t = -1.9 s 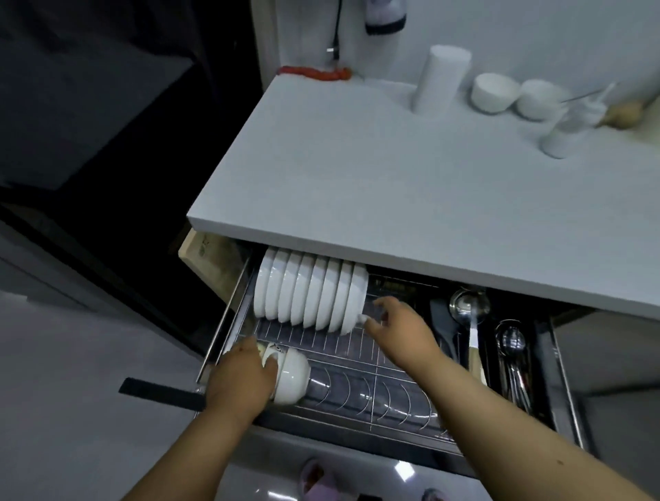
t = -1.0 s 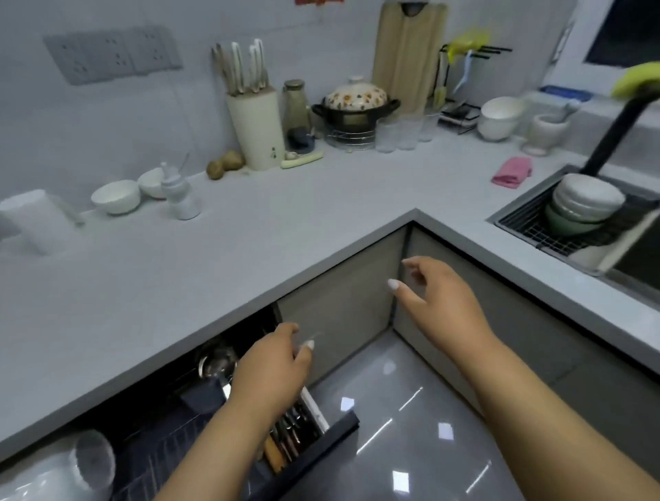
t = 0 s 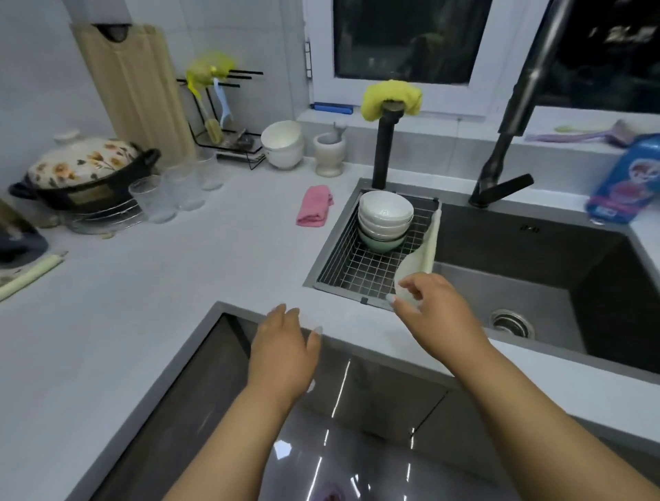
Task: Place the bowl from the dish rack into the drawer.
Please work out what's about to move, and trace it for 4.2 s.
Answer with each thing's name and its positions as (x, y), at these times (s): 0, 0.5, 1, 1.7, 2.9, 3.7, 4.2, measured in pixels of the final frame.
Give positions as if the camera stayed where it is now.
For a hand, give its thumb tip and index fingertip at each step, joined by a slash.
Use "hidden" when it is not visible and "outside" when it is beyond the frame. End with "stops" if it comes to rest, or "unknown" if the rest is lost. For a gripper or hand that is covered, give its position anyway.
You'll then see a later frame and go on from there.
small white bowl: (386, 209) (386, 209) (385, 205) (379, 202) (330, 258) outside hidden
left hand: (315, 323)/(294, 303) (334, 274)/(317, 252) (337, 265)/(323, 243) (336, 265)/(324, 244) (314, 264)/(313, 271) outside unknown
right hand: (390, 294)/(398, 279) (374, 233)/(384, 231) (381, 215)/(386, 218) (375, 200)/(386, 210) (353, 250)/(349, 244) outside unknown

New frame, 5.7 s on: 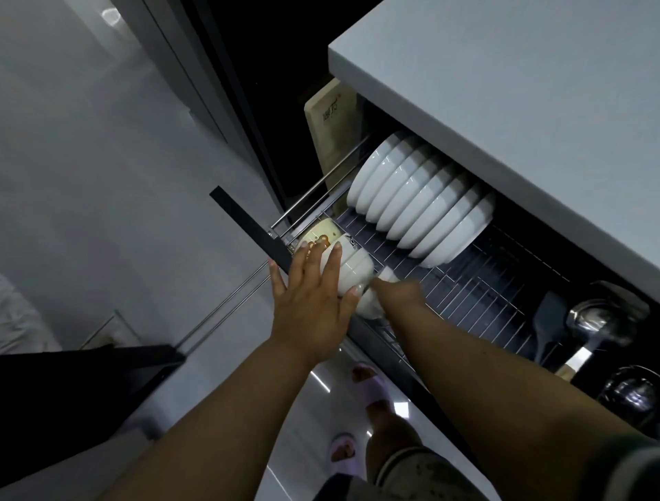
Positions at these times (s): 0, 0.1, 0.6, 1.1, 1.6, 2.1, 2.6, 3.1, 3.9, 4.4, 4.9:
left hand: (355, 282)/(334, 240) (358, 282)/(335, 241) (353, 285)/(334, 247) (353, 283)/(329, 247) (447, 358)/(411, 289) outside unknown
right hand: (365, 277)/(389, 285) (360, 275)/(386, 283) (359, 270)/(385, 283) (411, 266)/(412, 282) (592, 338)/(573, 356) outside unknown

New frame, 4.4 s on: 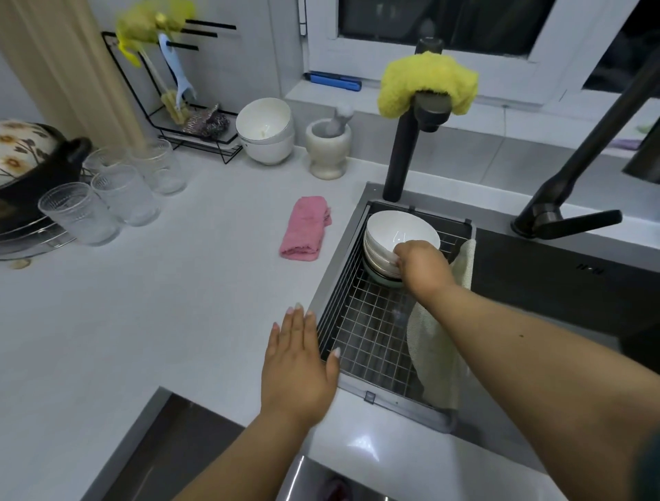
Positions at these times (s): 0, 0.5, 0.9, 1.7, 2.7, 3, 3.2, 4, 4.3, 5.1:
white ceramic bowl: (401, 236) (420, 237) (420, 339) outside hidden hidden hidden hidden hidden hidden
left hand: (334, 345)/(308, 305) (333, 324)/(319, 314) (389, 333)/(387, 332) unknown
right hand: (411, 266)/(404, 269) (433, 283)/(428, 278) (446, 408)/(442, 401) unknown

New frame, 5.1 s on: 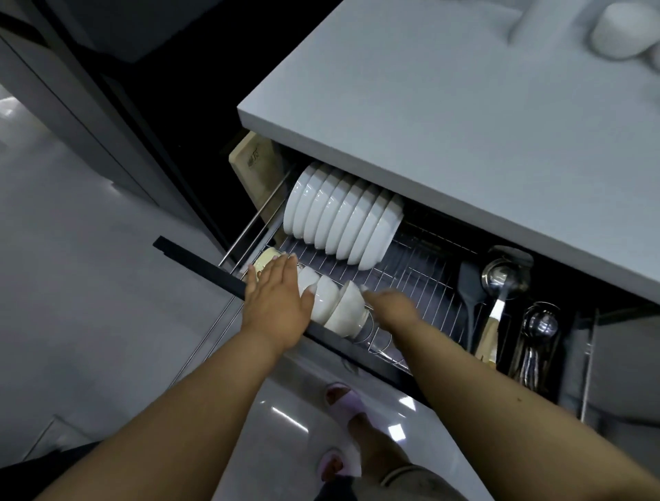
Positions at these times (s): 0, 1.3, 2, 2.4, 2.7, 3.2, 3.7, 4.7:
left hand: (310, 279)/(291, 249) outside outside outside outside outside outside unknown
right hand: (360, 286)/(369, 312) outside unknown

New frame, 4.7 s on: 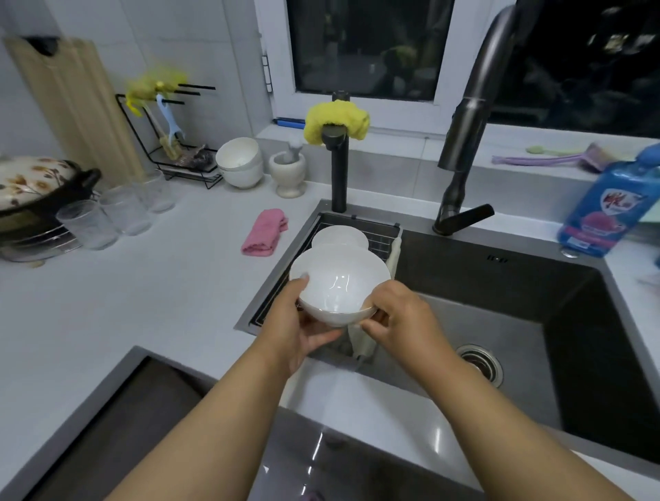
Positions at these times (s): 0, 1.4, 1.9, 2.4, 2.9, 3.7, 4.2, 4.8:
white ceramic bowl: (339, 284) outside hidden hidden hidden hidden hidden hidden
right hand: (361, 326)/(365, 317) outside unknown

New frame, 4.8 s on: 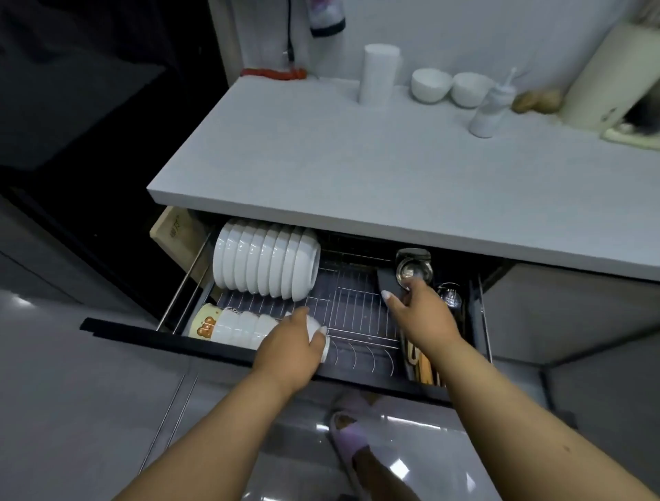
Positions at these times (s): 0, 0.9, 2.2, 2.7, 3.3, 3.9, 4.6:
left hand: (322, 323)/(308, 302) outside/(650, 340) outside outside outside outside outside
right hand: (383, 290)/(403, 278) outside outside outside outside outside outside

